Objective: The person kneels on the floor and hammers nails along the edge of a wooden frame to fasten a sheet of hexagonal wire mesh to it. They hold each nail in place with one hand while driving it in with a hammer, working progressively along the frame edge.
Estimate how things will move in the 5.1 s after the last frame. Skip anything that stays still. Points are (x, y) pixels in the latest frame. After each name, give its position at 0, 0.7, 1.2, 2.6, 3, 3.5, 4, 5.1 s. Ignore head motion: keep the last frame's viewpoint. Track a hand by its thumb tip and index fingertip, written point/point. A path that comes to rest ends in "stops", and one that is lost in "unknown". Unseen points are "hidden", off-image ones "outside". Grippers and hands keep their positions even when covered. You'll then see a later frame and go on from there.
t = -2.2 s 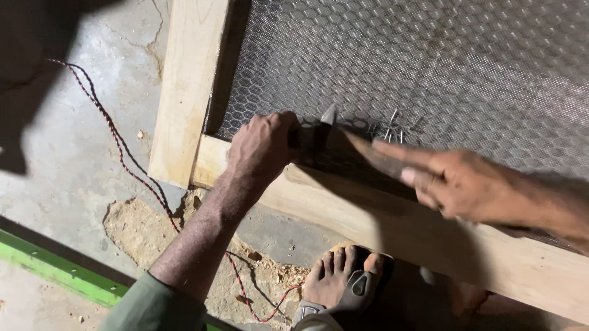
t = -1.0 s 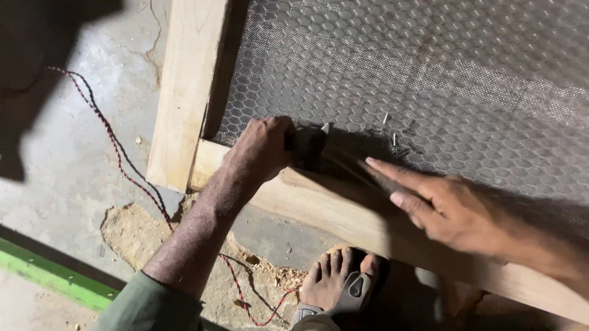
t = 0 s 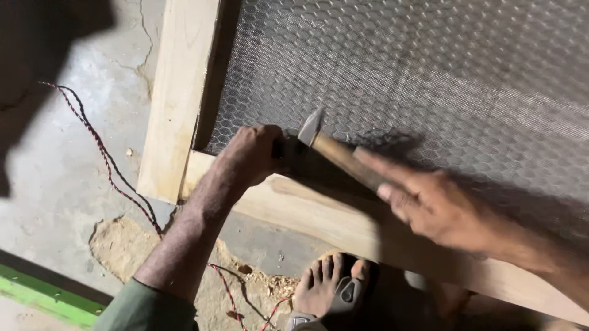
wooden-handled hammer: (364, 173) (580, 215) (446, 216) (459, 222) (421, 176) (421, 212) (447, 193) (416, 201)
small steel nail: hidden hidden hidden hidden hidden hidden (282, 119) (326, 171)
left hand: (288, 160)/(280, 148) (347, 151)/(348, 136) (309, 130)/(311, 117) (310, 85)/(316, 83) (261, 110)/(262, 101) (292, 150)/(292, 145) (287, 144)/(285, 144) (319, 173)/(317, 168)
right hand: (379, 195)/(364, 155) outside/(561, 188) (454, 241)/(442, 194) (475, 244)/(456, 208) (427, 201)/(421, 159) (425, 231)/(412, 188) (448, 219)/(447, 174) (431, 232)/(419, 185)

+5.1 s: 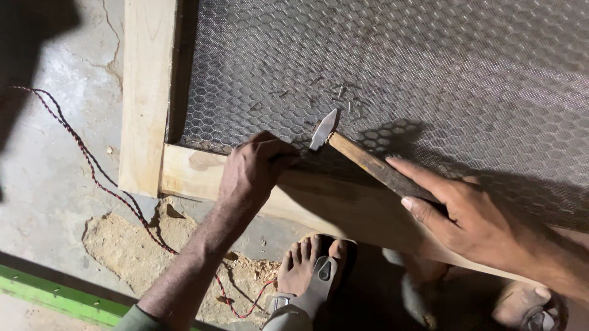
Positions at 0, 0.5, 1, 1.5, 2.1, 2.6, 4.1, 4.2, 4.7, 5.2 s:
wooden-handled hammer: (392, 178) (381, 170) (380, 165) (383, 158) (384, 170) (393, 145) (429, 170) (431, 172) (423, 188) (426, 189)
small steel nail: hidden hidden hidden hidden hidden hidden (307, 117) (313, 117) (349, 118) (325, 146)
left hand: (295, 157)/(294, 153) (295, 154)/(293, 152) (289, 145)/(281, 145) (289, 149)/(281, 147) (288, 156)/(282, 147) (288, 149)/(282, 146) (299, 128)/(297, 126) (291, 120)/(291, 117) (336, 121)/(339, 117) (322, 151)/(321, 144)
right hand: (406, 208)/(396, 162) (389, 194)/(377, 145) (393, 186)/(377, 146) (396, 181)/(374, 145) (397, 191)/(376, 153) (397, 179)/(383, 141) (436, 192)/(423, 145) (436, 194)/(422, 145) (453, 216)/(438, 199) (435, 211)/(409, 173)

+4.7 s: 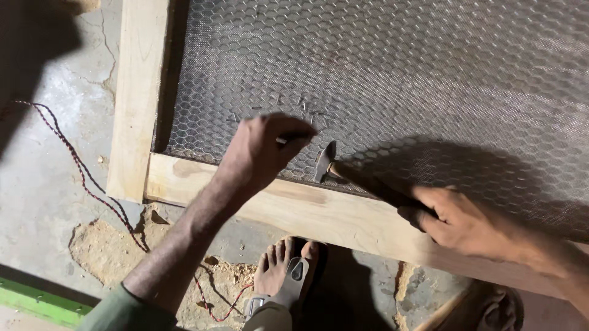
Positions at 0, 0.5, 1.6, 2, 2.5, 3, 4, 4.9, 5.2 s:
wooden-handled hammer: (394, 197) (392, 197) (381, 180) (375, 183) (376, 185) (378, 171) (445, 179) (422, 207) (424, 206)
small steel nail: (318, 131) (301, 157) hidden hidden hidden hidden hidden hidden hidden
small steel nail: hidden hidden hidden hidden hidden hidden (279, 137) (309, 157) (324, 173)
left hand: (306, 134)/(309, 130) (297, 162)/(297, 156) (298, 169)/(294, 161) (299, 168)/(290, 158) (296, 170)/(288, 156) (292, 168)/(290, 151) (279, 135)/(277, 130) (300, 154)/(299, 145) (313, 175)/(318, 166)
right hand: (421, 223)/(408, 207) (399, 216)/(378, 182) (389, 196)/(372, 163) (386, 198)/(367, 165) (389, 199)/(368, 168) (389, 184)/(371, 151) (449, 196)/(443, 159) (425, 217)/(404, 188) (430, 216)/(410, 186)

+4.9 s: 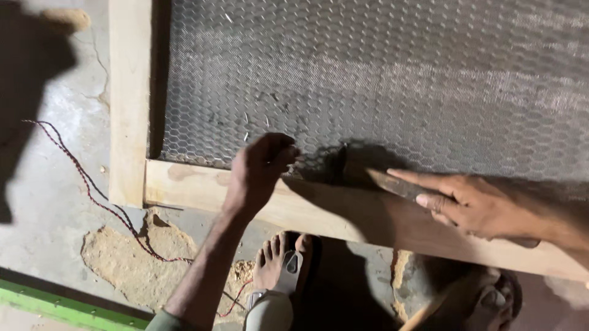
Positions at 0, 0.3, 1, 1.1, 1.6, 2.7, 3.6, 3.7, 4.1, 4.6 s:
wooden-handled hammer: (416, 195) (418, 193) (414, 192) (410, 188) (406, 170) (408, 143) (401, 162) (419, 126) (382, 189) (424, 205)
small steel nail: (299, 153) (315, 167) hidden hidden hidden hidden hidden hidden hidden hidden
left hand: (289, 150)/(289, 142) (304, 170)/(308, 161) (309, 172)/(310, 162) (311, 174)/(311, 162) (306, 161)/(298, 151) (308, 162)/(303, 152) (307, 164)/(300, 150) (306, 160)/(301, 150) (302, 158)/(300, 146) (302, 137)/(298, 130)
right hand: (419, 204)/(398, 176) (423, 203)/(404, 175) (421, 203)/(398, 174) (417, 202)/(396, 171) (406, 185)/(389, 155) (411, 167)/(398, 131) (414, 180)/(391, 144) (414, 167)/(393, 126) (402, 195)/(375, 168) (430, 219)/(414, 181)

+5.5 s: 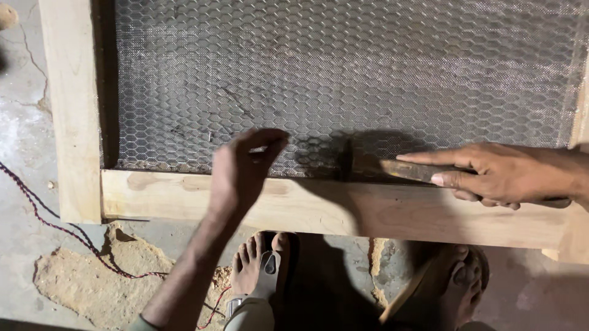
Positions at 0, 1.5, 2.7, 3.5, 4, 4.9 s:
wooden-handled hammer: (434, 175) (412, 178) (407, 169) (401, 169) (388, 191) (393, 190)
small steel nail: (289, 139) (312, 161) hidden hidden hidden hidden
left hand: (282, 145)/(282, 135) (314, 169)/(316, 159) (310, 168)/(297, 150) (305, 165)/(298, 150) (300, 161)/(296, 148) (295, 157)/(293, 151)
right hand: (435, 185)/(415, 162) (417, 191)/(393, 162) (418, 182)/(395, 153) (414, 182)/(395, 146) (404, 198)/(384, 168) (399, 202)/(384, 169)

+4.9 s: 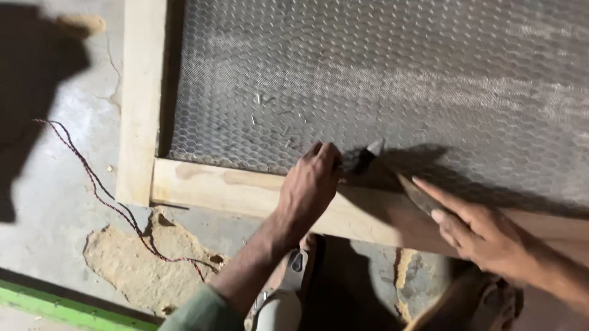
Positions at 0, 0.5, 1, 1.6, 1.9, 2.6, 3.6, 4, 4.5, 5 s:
wooden-handled hammer: (427, 204) (435, 209) (472, 206) (490, 207) (487, 205) (482, 191) (485, 187) (476, 202) (482, 202) (485, 199)
small steel nail: hidden hidden (352, 152) (379, 178) (382, 179) (381, 178) (378, 179) (377, 179) (387, 180) (391, 179)
left hand: (330, 163)/(329, 157) (289, 138)/(284, 137) (346, 157)/(347, 146) (375, 181)/(374, 175) (376, 182)/(376, 175) (380, 183)/(372, 174) (374, 179)/(359, 167) (371, 181)/(369, 173) (377, 181)/(378, 181) (383, 181)/(380, 174)
right hand: (433, 217)/(419, 183) (446, 227)/(428, 189) (487, 222)/(460, 191) (501, 219)/(477, 191) (497, 223)/(476, 191) (488, 211)/(468, 179) (487, 201)/(465, 167) (487, 217)/(467, 184) (491, 217)/(473, 186) (494, 213)/(473, 182)

